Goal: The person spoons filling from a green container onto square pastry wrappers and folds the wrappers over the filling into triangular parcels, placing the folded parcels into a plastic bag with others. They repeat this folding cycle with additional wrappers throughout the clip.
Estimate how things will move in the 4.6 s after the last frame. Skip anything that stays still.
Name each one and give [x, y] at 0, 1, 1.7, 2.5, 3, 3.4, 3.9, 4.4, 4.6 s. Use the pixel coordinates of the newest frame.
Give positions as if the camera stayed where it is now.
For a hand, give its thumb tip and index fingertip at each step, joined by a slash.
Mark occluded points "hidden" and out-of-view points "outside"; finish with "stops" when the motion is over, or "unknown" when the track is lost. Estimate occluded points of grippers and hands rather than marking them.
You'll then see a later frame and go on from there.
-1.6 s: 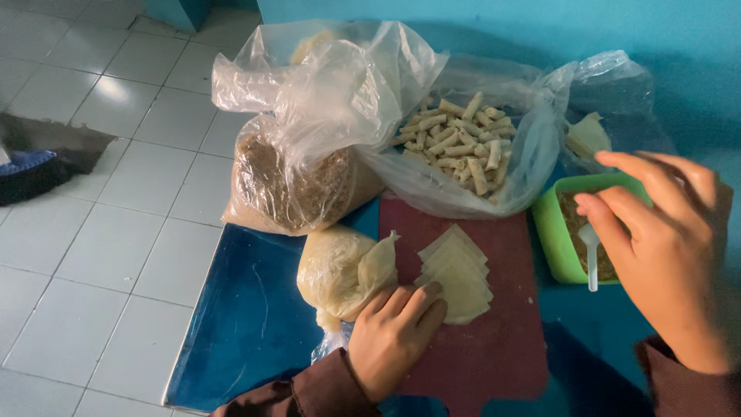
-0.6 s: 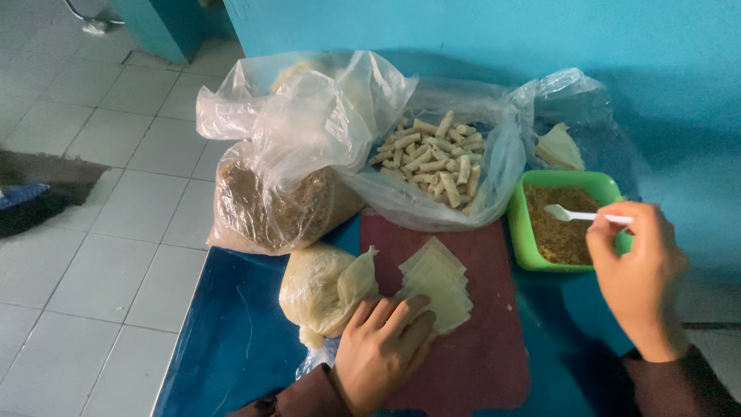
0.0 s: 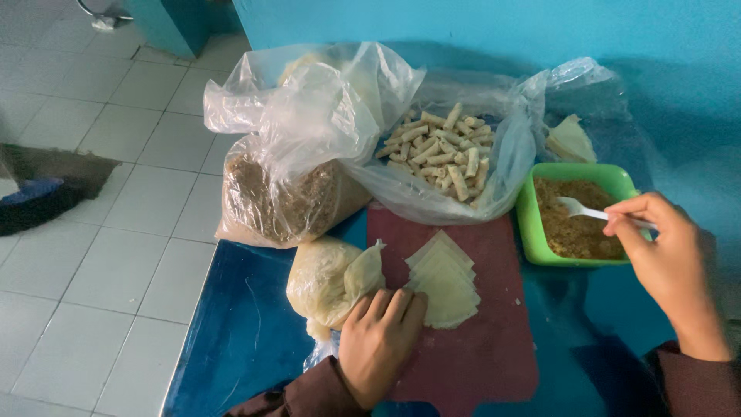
small white plastic spoon: [597, 214] [600, 216] [607, 215] [606, 215] [498, 294] [487, 299] [474, 310] [576, 214] [576, 214]
left hand: [411, 324]/[419, 295] [416, 325]/[420, 298] [418, 319]/[416, 297] [420, 323]/[417, 303] [419, 321]/[411, 302] [408, 330]/[409, 312] [409, 333]/[416, 303] [428, 332]/[431, 312] [437, 332]/[439, 312]
right hand: [615, 216]/[612, 215] [624, 227]/[627, 221] [626, 216]/[625, 216] [635, 220]/[636, 222] [530, 297]/[520, 295] [511, 305]/[504, 298] [515, 334]/[507, 317] [565, 275]/[563, 255] [478, 324]/[480, 307]

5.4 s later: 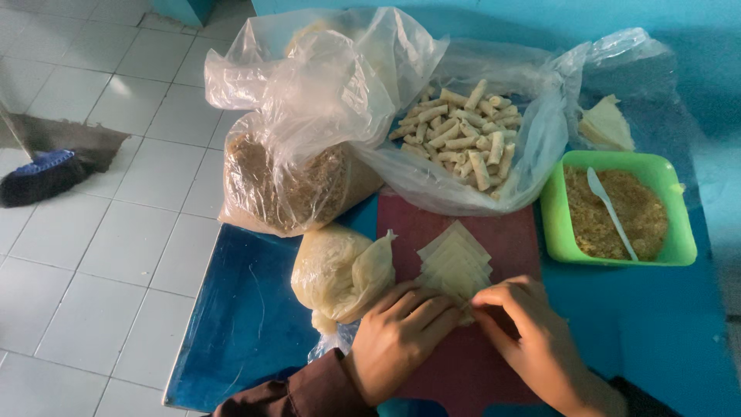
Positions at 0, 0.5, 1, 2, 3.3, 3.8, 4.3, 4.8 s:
left hand: [443, 333]/[458, 311] [438, 334]/[453, 311] [439, 329]/[451, 312] [450, 296]/[446, 286] [457, 300]/[448, 287] stops
right hand: [480, 317]/[478, 300] [472, 318]/[469, 301] [469, 320]/[464, 300] [471, 304]/[472, 288] [478, 316]/[473, 281] [471, 307]/[478, 294] [480, 304]/[482, 283] [477, 301]/[475, 284]

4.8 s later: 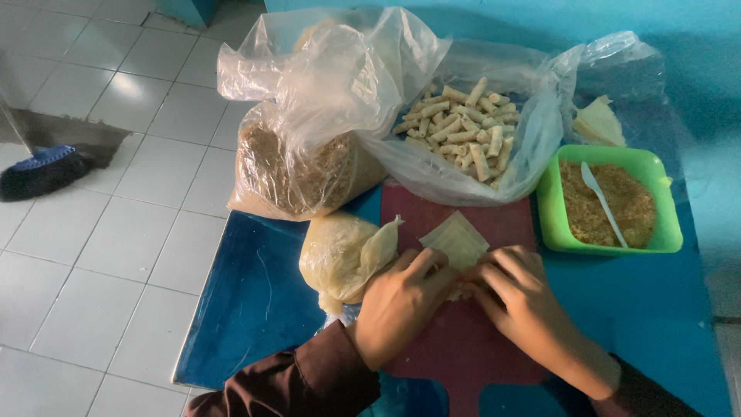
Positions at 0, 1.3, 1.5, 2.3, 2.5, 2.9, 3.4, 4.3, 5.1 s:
square pastry wrapper: [462, 278] [459, 266] [457, 260] [469, 243] [484, 235] hidden hidden hidden hidden
left hand: [453, 293]/[452, 280] [431, 293]/[443, 261] [431, 289]/[444, 252] [440, 302]/[447, 286] [444, 301]/[450, 290] [439, 302]/[447, 288] [433, 299]/[443, 271] [443, 293]/[441, 265] [443, 292]/[440, 265]
right hand: [475, 294]/[473, 276] [477, 279]/[472, 263] [477, 273]/[469, 259] [477, 260]/[470, 242] [499, 243]/[497, 223] [557, 142]/[557, 121] [606, 194]/[610, 193] [593, 207]/[598, 200] [465, 282]/[459, 271]

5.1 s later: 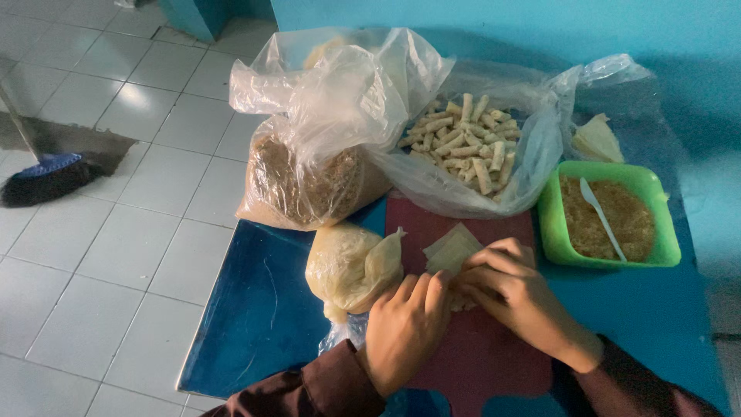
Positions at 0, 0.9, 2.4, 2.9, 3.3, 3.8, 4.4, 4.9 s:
left hand: [445, 304]/[442, 276] [440, 324]/[459, 297] [450, 290]/[445, 279] [452, 287]/[450, 273] [441, 301]/[446, 289] [455, 296]/[450, 280] [449, 295]/[453, 278] [448, 291]/[448, 280]
right hand: [467, 293]/[461, 282] [488, 301]/[491, 284] [466, 296]/[465, 279] [471, 293]/[470, 275] [464, 296]/[468, 280] [470, 296]/[474, 276] [475, 290]/[475, 275] [467, 292]/[469, 275]

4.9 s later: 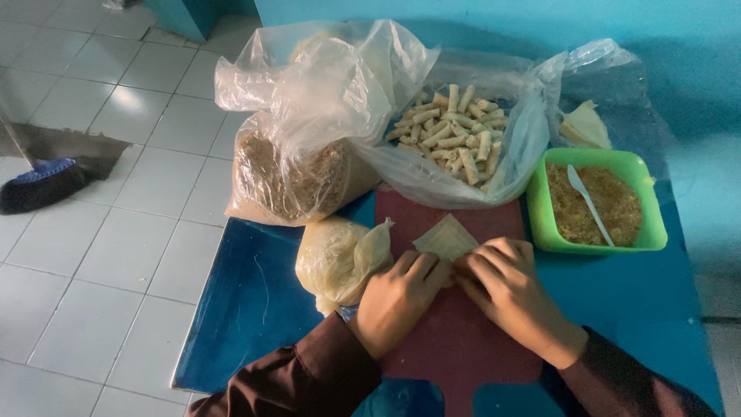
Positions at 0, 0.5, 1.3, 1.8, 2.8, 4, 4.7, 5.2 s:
square pastry wrapper: [454, 265] [453, 258] [459, 249] [447, 242] hidden hidden hidden hidden
left hand: [442, 283]/[442, 272] [433, 287]/[442, 250] [435, 275]/[445, 249] [429, 285]/[436, 255] [437, 295]/[447, 270] [430, 276]/[424, 269] [439, 280]/[437, 263] [448, 281]/[444, 267]
right hand: [460, 283]/[462, 266] [470, 274]/[463, 260] [470, 263]/[467, 251] [458, 257]/[455, 241] [577, 211]/[579, 193] [457, 277]/[450, 264] [462, 266]/[461, 253] [486, 270]/[489, 259]

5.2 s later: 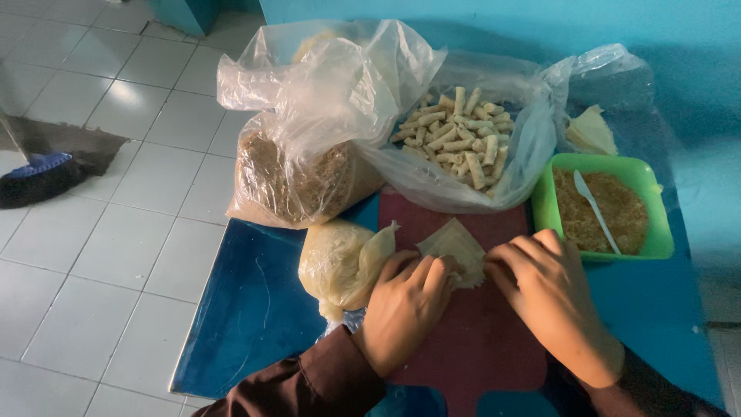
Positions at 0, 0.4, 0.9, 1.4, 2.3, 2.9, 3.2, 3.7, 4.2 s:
left hand: [450, 285]/[447, 271] [433, 294]/[448, 265] [446, 295]/[459, 275] [441, 295]/[450, 274] [438, 274]/[437, 263] [442, 270]/[443, 259] [437, 276]/[442, 265] [444, 269]/[440, 259] [430, 283]/[437, 253]
right hand: [488, 274]/[492, 263] [483, 286]/[492, 273] [473, 282]/[474, 263] [466, 282]/[464, 266] [454, 284]/[458, 260] [462, 274]/[458, 260] [457, 278]/[459, 263] [463, 273]/[462, 258] [470, 276]/[468, 261]

